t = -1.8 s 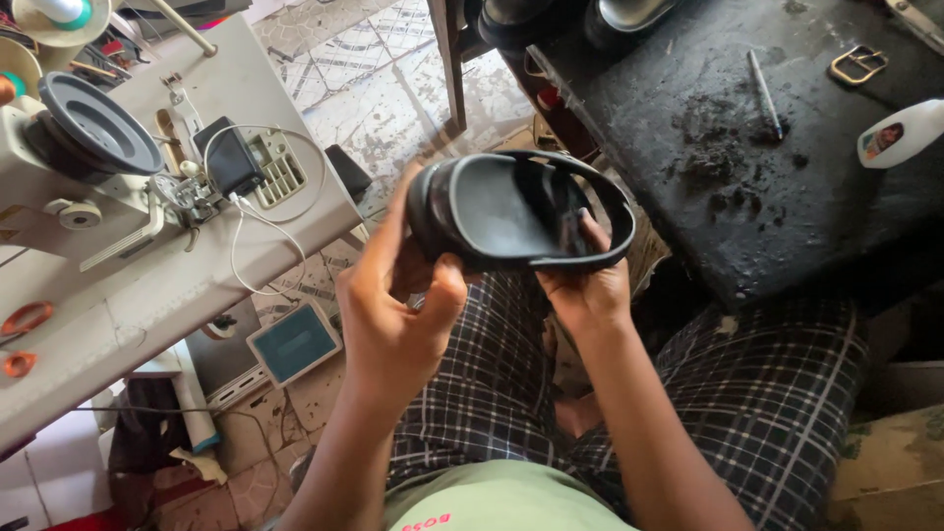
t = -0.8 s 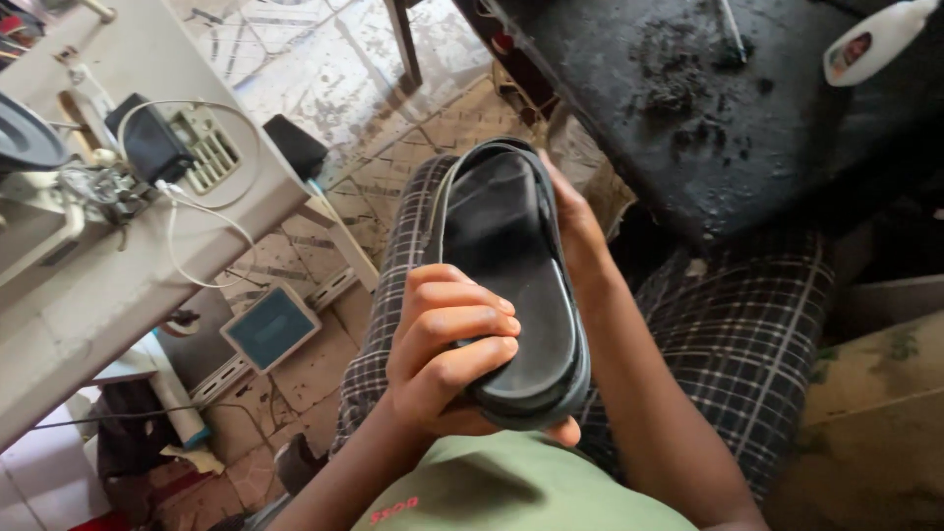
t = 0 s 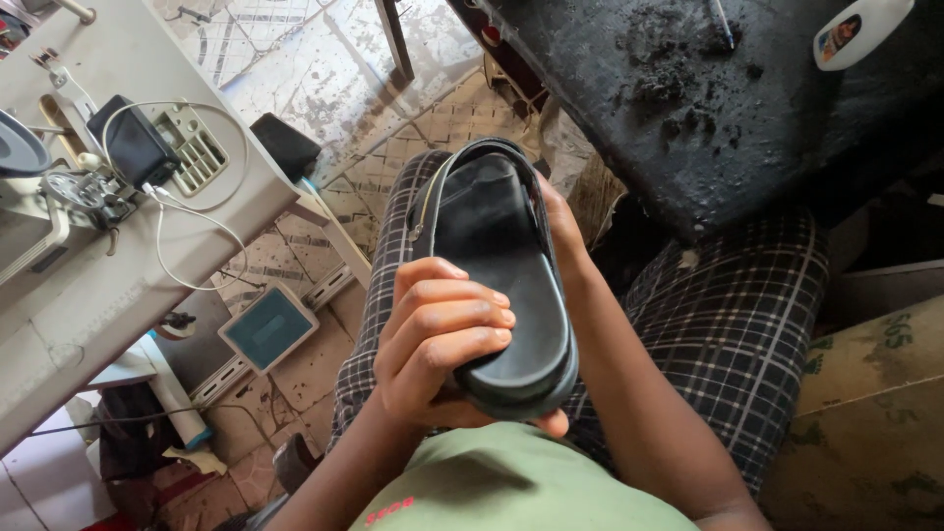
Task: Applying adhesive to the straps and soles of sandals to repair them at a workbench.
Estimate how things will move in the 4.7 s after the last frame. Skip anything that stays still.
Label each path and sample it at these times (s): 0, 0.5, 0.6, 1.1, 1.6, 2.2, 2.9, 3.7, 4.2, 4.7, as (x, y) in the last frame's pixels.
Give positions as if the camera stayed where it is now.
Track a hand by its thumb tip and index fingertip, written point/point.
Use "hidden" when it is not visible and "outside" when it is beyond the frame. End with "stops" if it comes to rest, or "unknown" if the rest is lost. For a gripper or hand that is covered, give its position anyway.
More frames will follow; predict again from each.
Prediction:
black cross-strap sandal with gold stripe: (494, 273) (490, 249) (493, 226) (514, 217) (542, 195) (518, 201) (446, 36) outside hidden hidden
black sandal with wide buckled strap: outside outside outside outside outside outside outside outside outside (386, 131)
left hand: (575, 434)/(498, 332) (470, 436)/(368, 285) (419, 409)/(371, 268) (400, 326)/(408, 255) (395, 261)/(433, 250) (382, 255)/(447, 239) outside outside outside (191, 167)/(198, 144)
right hand: (526, 172)/(505, 164) (587, 177)/(543, 152) (596, 177)/(572, 173) (604, 182)/(570, 151) (630, 178)/(575, 148) (627, 142)/(578, 117) (550, 144)/(525, 130) (528, 157)/(505, 154) (533, 157)/(511, 154) (538, 170)/(517, 149)

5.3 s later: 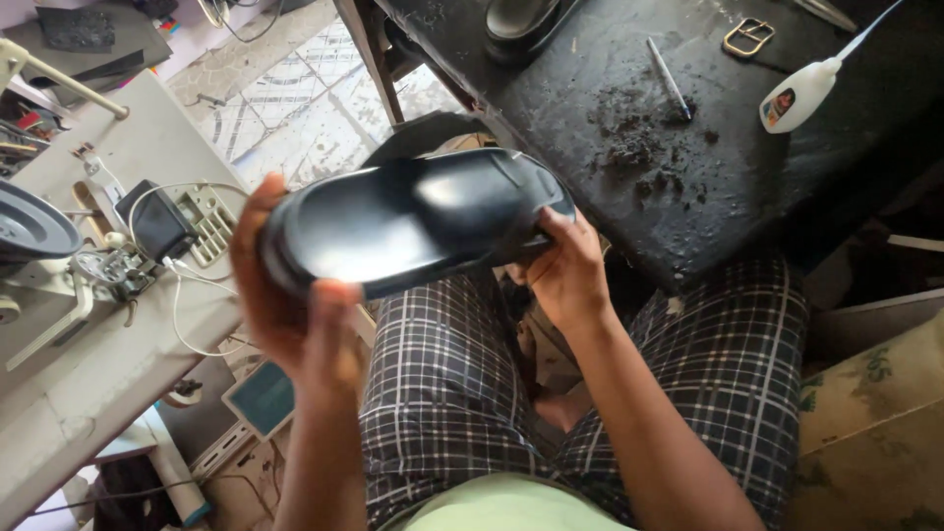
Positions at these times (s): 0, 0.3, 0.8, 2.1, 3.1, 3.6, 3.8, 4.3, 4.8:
black sandal with wide buckled strap: (417, 214) (451, 196) (449, 214) (420, 246) (421, 258) (412, 277) (406, 287) (406, 297) (414, 311)
left hand: (340, 280)/(269, 205) (472, 258)/(358, 166) (412, 296)/(328, 200) (225, 243)/(283, 268) (290, 242)/(324, 249) (237, 252)/(289, 233) (221, 263)/(275, 235) (215, 260)/(269, 233) (259, 258)/(279, 231)
right hand: (547, 213)/(530, 201) (539, 222)/(533, 246) (554, 212)/(529, 206) (587, 231)/(551, 211) (568, 268)/(526, 245) (553, 267)/(526, 266) (545, 260)/(526, 281) (530, 251)/(520, 276) (490, 280)/(484, 286)

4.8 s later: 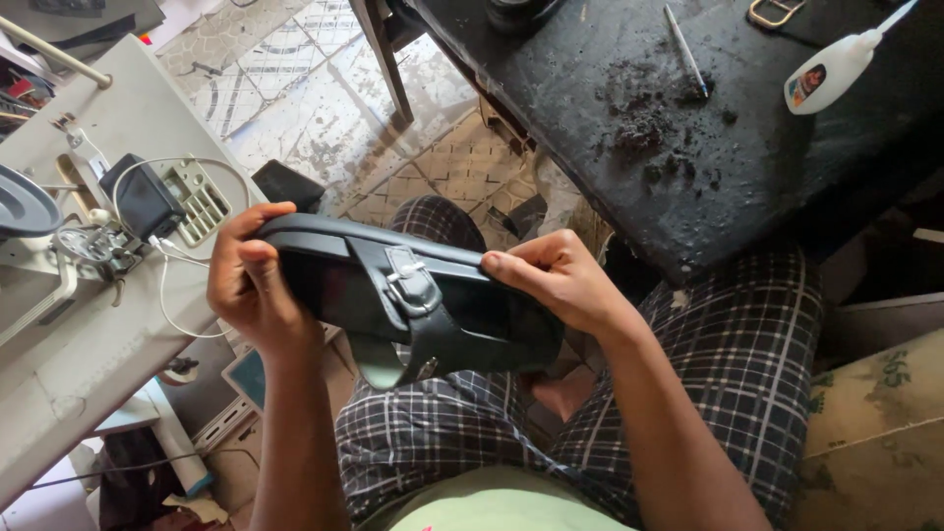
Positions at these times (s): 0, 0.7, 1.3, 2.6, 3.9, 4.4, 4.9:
black sandal with wide buckled strap: (413, 298) (425, 182) (449, 178) (464, 156) outside stops
black cross-strap sandal with gold stripe: (524, 13) (524, 13) hidden hidden outside outside (514, 166)
left hand: (249, 243)/(271, 215) (278, 249)/(297, 234) (298, 231)/(308, 248) (380, 248)/(367, 257) (545, 7)/outside outside (456, 285)/(396, 188)
right hand: (492, 266)/(486, 272) (513, 227)/(520, 169) (557, 196)/(550, 147) (549, 199)/(549, 135) (517, 213)/(495, 191) (509, 224)/(491, 204) (644, 173)/(600, 153)

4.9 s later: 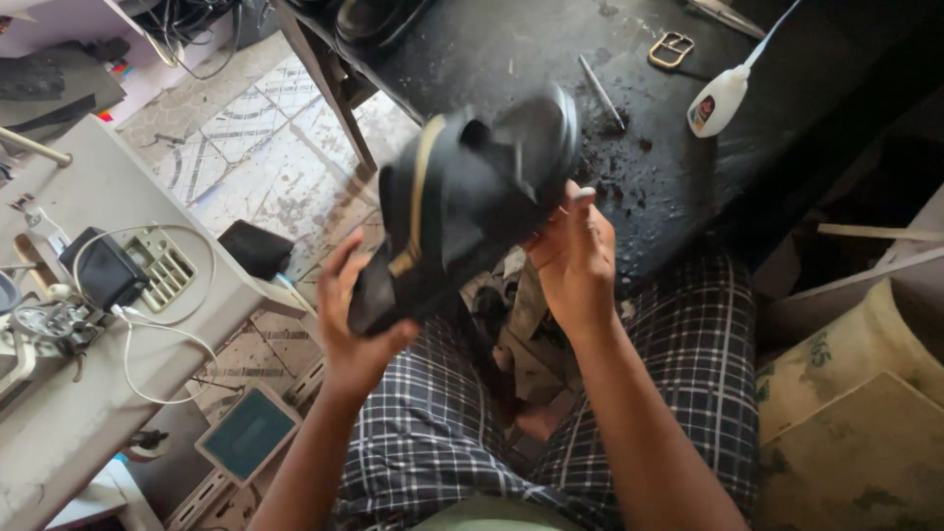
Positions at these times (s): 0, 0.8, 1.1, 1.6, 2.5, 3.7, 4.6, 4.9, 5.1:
black cross-strap sandal with gold stripe: (465, 207) (413, 270) (386, 293) (368, 308) (377, 250) (353, 261) (369, 223) (396, 138) (433, 37)
left hand: (416, 324)/(356, 234) (324, 324)/(283, 266) (287, 329)/(237, 277) (338, 302)/(261, 271) (411, 301)/(286, 206) (200, 285)/(262, 243) (269, 279)/(268, 259) (337, 204)/(308, 181) (380, 74)/(349, 48)
right hand: (585, 205)/(544, 189) (555, 218)/(502, 201) (565, 204)/(509, 201) (540, 207)/(505, 215) (509, 242)/(491, 237) (542, 201)/(500, 193) (521, 218)/(499, 182) (498, 230)/(481, 224) (492, 237)/(474, 235)

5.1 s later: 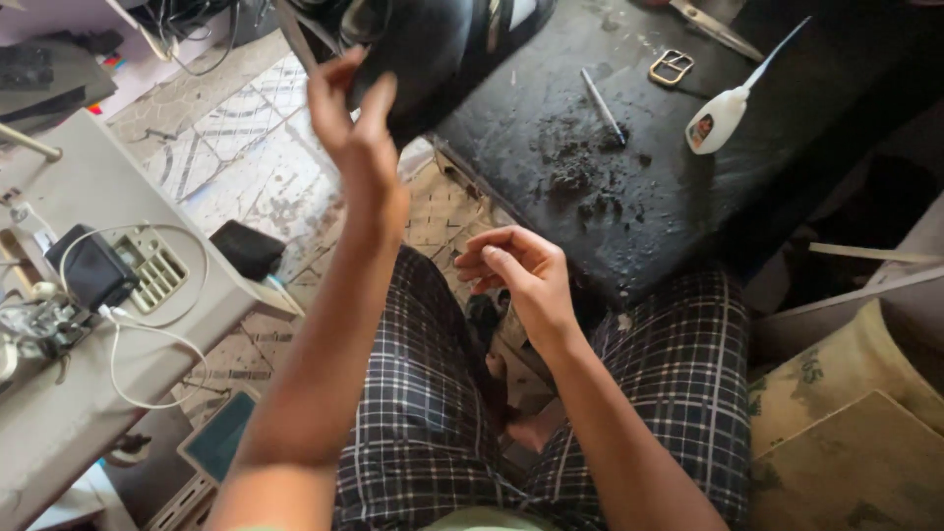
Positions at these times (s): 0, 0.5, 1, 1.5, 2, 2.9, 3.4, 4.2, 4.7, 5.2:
black cross-strap sandal with gold stripe: (443, 52) (468, 51) stops
white glue bottle with long nozzle: (717, 121) (717, 121) (708, 112) (587, 253) (571, 268) (576, 292) (584, 290) (638, 244) (639, 236) (757, 84)
left hand: (386, 84)/(356, 58) (456, 117)/(402, 70) (454, 217)/(448, 199) (504, 168)/(506, 155) (505, 184)/(505, 177) (509, 190)/(510, 187) (454, 165)/(454, 169) (494, 184)/(491, 182) (453, 187)/(450, 201) (474, 184)/(478, 171)
right hand: (492, 246)/(475, 244) (507, 230)/(496, 224) (691, 110)/(722, 94) (557, 229)/(541, 225) (549, 240)/(538, 245) (540, 238)/(536, 257) (554, 235)/(547, 250) (679, 175)/(652, 195) (694, 169)/(667, 186) (815, 10)/(807, 23)

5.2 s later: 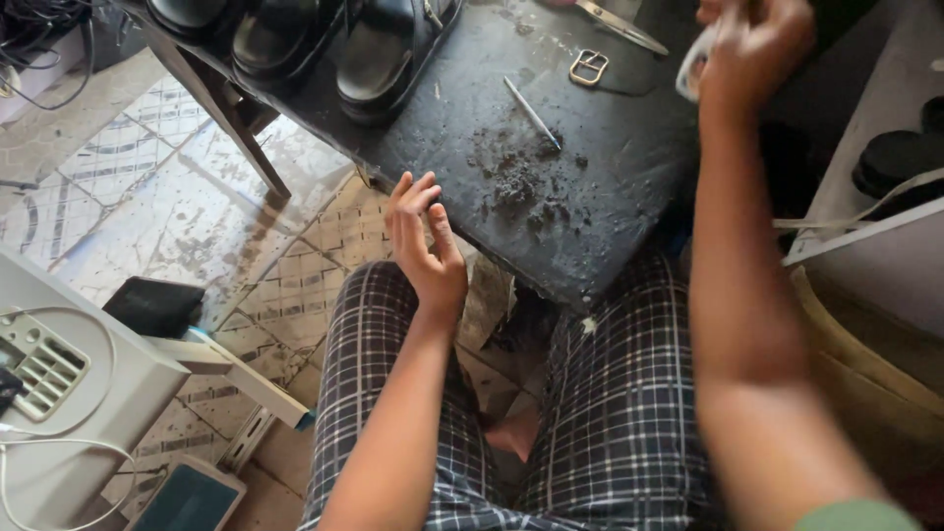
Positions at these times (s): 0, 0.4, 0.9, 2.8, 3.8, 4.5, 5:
white glue bottle with long nozzle: (698, 62) (619, 21) (540, 13) (545, 21) stops
left hand: (435, 205)/(437, 191) (423, 207)/(428, 193) (427, 209)/(430, 195) (450, 77)/(454, 90) (458, 69)/(464, 80) (429, 126)/(433, 99) (599, 391)/(593, 267)
right hand: outside outside outside outside outside (622, 150)/(610, 112) (727, 207)/(591, 162)

